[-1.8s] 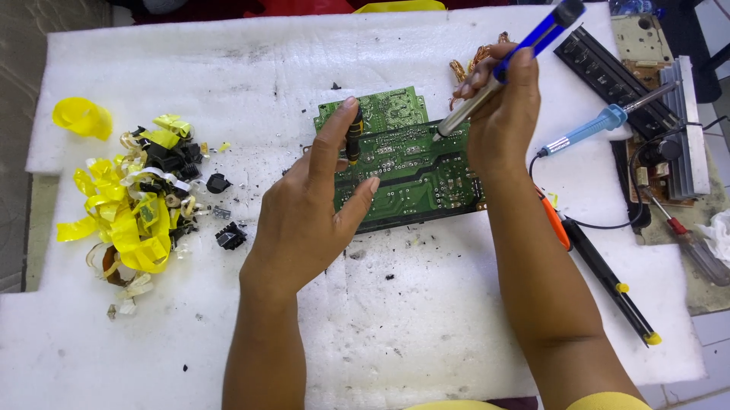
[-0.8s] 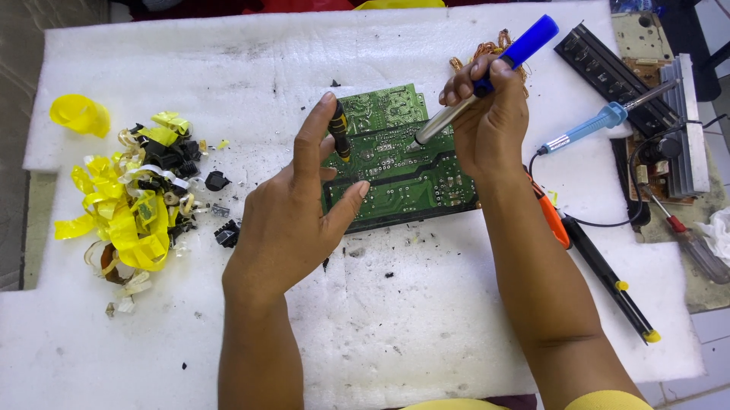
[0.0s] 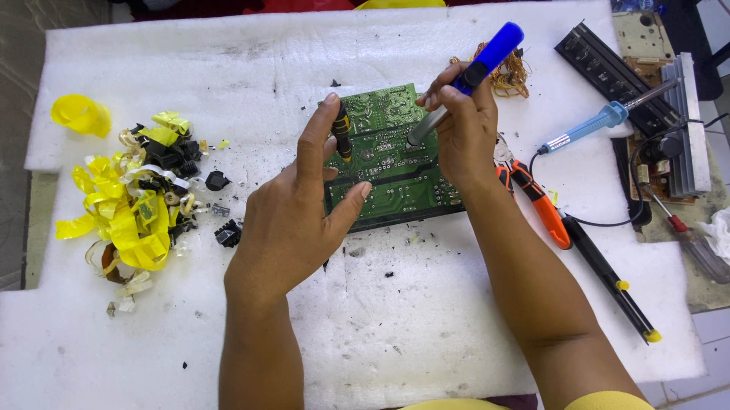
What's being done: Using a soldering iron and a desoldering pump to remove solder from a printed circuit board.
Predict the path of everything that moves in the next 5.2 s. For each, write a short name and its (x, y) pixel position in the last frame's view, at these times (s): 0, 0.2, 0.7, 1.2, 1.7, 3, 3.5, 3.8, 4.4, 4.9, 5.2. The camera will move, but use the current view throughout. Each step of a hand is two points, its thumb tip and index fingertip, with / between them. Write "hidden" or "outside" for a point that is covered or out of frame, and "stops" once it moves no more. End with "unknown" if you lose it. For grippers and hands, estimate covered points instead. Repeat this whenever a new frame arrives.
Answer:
blue and silver desoldering pump: (463, 85) (455, 87) (496, 67) (500, 83) (485, 79) (481, 82) (489, 84) (460, 92) (443, 101) (432, 102) (481, 86)
left hand: (368, 191)/(330, 104) (370, 191)/(334, 105) (366, 193)/(331, 107) (367, 196)/(334, 110) (367, 196)/(332, 110) (360, 195)/(330, 114) (354, 192)/(327, 117) (355, 193)/(326, 117) (355, 195)/(328, 119) (355, 193)/(325, 118) (348, 190)/(321, 116)
right hand: (443, 89)/(443, 80) (439, 86)/(435, 75) (518, 45)/(495, 30) (565, 45)/(496, 83) (492, 58)/(479, 73) (545, 59)/(470, 80) (537, 54)/(484, 81) (460, 76)/(448, 91) (450, 88)/(430, 102) (414, 102)/(411, 95) (521, 54)/(479, 69)

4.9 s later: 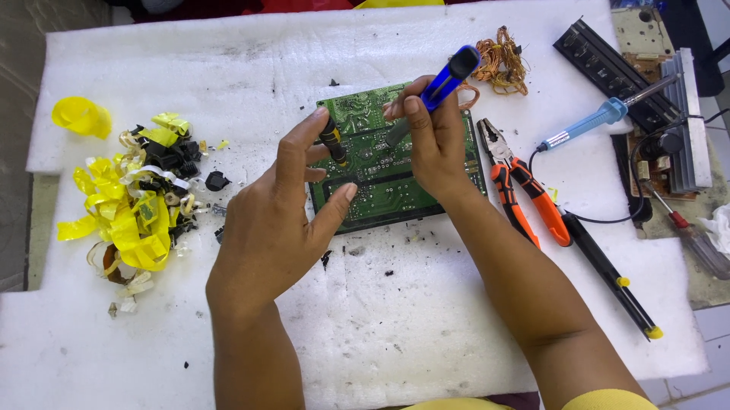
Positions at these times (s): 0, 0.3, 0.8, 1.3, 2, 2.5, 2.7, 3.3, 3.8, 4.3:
blue and silver desoldering pump: (429, 100) (477, 84) (484, 84) (464, 89) (455, 87) (459, 84) (482, 87) (463, 92) (456, 94) (441, 90)
black and yellow screwdriver: (333, 143) (332, 142) (331, 141) (333, 142) (336, 142) (338, 144) (337, 143) (333, 141) (319, 131) (316, 124)
left hand: (352, 192)/(321, 118) (345, 188)/(318, 116) (345, 185)/(318, 117) (346, 187)/(321, 116) (349, 189)/(326, 117) (349, 189)/(324, 117) (349, 190)/(325, 117) (347, 187)/(321, 115) (339, 146)/(307, 110) (337, 134)/(292, 97)
right hand: (411, 100)/(408, 93) (517, 51)/(475, 67) (542, 54)/(482, 85) (472, 71)/(456, 87) (448, 81)/(438, 76) (456, 73)/(446, 68) (569, 74)/(475, 89) (468, 74)/(457, 87) (458, 78)/(447, 89) (422, 93)/(422, 72)

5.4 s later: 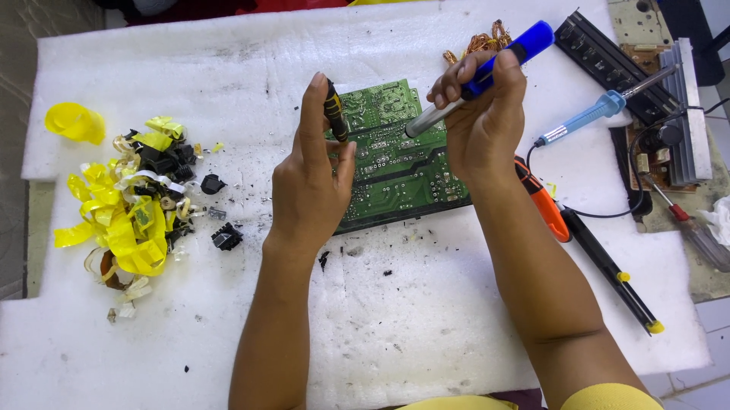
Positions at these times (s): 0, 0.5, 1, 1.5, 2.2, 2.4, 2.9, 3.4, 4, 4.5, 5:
blue and silver desoldering pump: (474, 83) (457, 90) (441, 98) (430, 98) (465, 92) (459, 90) (435, 99) (413, 113) (415, 108) (468, 90) (446, 92)
black and yellow screwdriver: (336, 118) (332, 119) (325, 117) (325, 115) (288, 109) (264, 108) (288, 107) (295, 109) (298, 109) (305, 111) (321, 115)
left hand: (354, 147)/(318, 90) (351, 143)/(310, 93) (348, 138)/(292, 94) (348, 136)/(294, 93) (316, 129)/(240, 85) (296, 126)/(209, 83) (318, 127)/(244, 84) (323, 130)/(253, 86) (325, 130)/(259, 86) (329, 133)/(266, 87) (348, 137)/(286, 93)
right hand: (500, 56)/(466, 80) (457, 76)/(446, 87) (443, 84)/(433, 92) (412, 102)/(409, 81) (553, 61)/(465, 89) (529, 58)/(461, 84) (440, 83)/(428, 87) (420, 101)/(403, 105) (400, 102)/(394, 92) (547, 52)/(471, 87) (452, 77)/(440, 77)

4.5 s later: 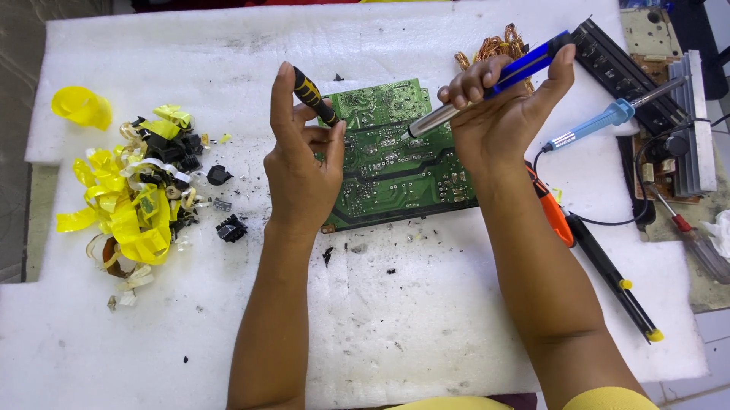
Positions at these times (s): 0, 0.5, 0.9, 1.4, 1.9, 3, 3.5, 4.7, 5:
blue and silver desoldering pump: (485, 90) (461, 92) (454, 94) (437, 98) (432, 105) (456, 99) (462, 85) (430, 88) (450, 78)
black and yellow screwdriver: (319, 105) (335, 109) (351, 115) (355, 115) (358, 116) (365, 117) (362, 115) stops
left hand: (341, 127)/(283, 78) (360, 132)/(303, 85) (373, 140)/(323, 92) (375, 139)/(329, 93) (377, 139)/(333, 92) (383, 141)/(344, 94) (378, 138)/(338, 91) stops
right hand: (568, 55)/(489, 87) (467, 77)/(456, 77) (458, 79)/(448, 80) (417, 98)/(419, 76) (416, 103)/(424, 69) (522, 77)/(441, 109) (464, 68)/(443, 87) (415, 93)/(409, 80) (435, 77)/(429, 68)

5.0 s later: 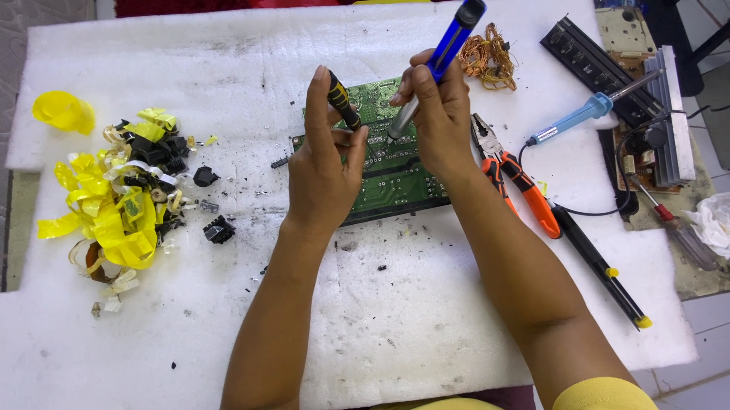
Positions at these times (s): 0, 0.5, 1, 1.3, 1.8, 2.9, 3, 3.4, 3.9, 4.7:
blue and silver desoldering pump: (432, 72) (474, 79) (450, 79) (447, 78) (436, 78) (480, 91) (493, 93) (496, 99) (477, 101) (456, 118)
black and yellow screwdriver: (344, 107) (341, 111) (345, 113) (343, 111) (340, 108) (338, 107) (340, 108) (361, 97) (334, 110) (336, 109)
left hand: (366, 132)/(319, 82) (362, 135)/(316, 88) (363, 136)/(318, 91) (363, 136)/(315, 91) (362, 133)/(315, 87) (357, 130)/(307, 87) (360, 132)/(312, 86) (374, 124)/(343, 69) (354, 136)/(308, 86) (356, 133)/(308, 86)
right hand: (418, 71)/(412, 62) (538, 48)/(466, 83) (453, 59)/(439, 75) (452, 59)/(436, 76) (427, 78)/(416, 70) (552, 79)/(462, 104) (570, 82)/(477, 113) (567, 89)/(474, 124) (480, 88)/(459, 119) (453, 115)/(442, 137)

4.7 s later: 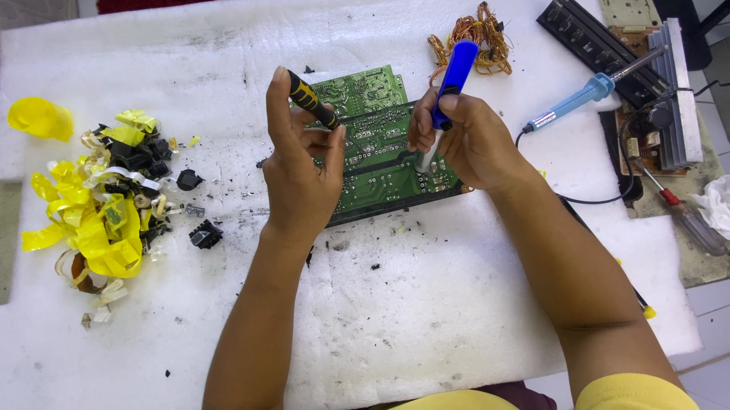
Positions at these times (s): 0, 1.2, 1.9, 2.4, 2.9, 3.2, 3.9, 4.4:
blue and silver desoldering pump: (445, 109) (506, 8) (380, 59) (372, 66) (356, 74) (385, 54) (465, 31) (442, 40)
black and yellow screwdriver: (315, 106) (258, 90) (276, 95) (278, 94) (278, 93) (276, 93) (282, 94) (283, 93)
left hand: (339, 130)/(280, 83) (297, 113)/(204, 70) (303, 116)/(238, 74) (303, 116)/(240, 73) (303, 117)/(243, 72) (302, 115)/(240, 73) (304, 116)/(247, 74) (304, 115)/(249, 75)
right hand: (441, 107)/(430, 130) outside/(520, 14) (366, 49)/(351, 59) (363, 53)/(350, 69) (338, 80)/(329, 62) (373, 47)/(364, 29) outside/(463, 22) (456, 4)/(432, 15)

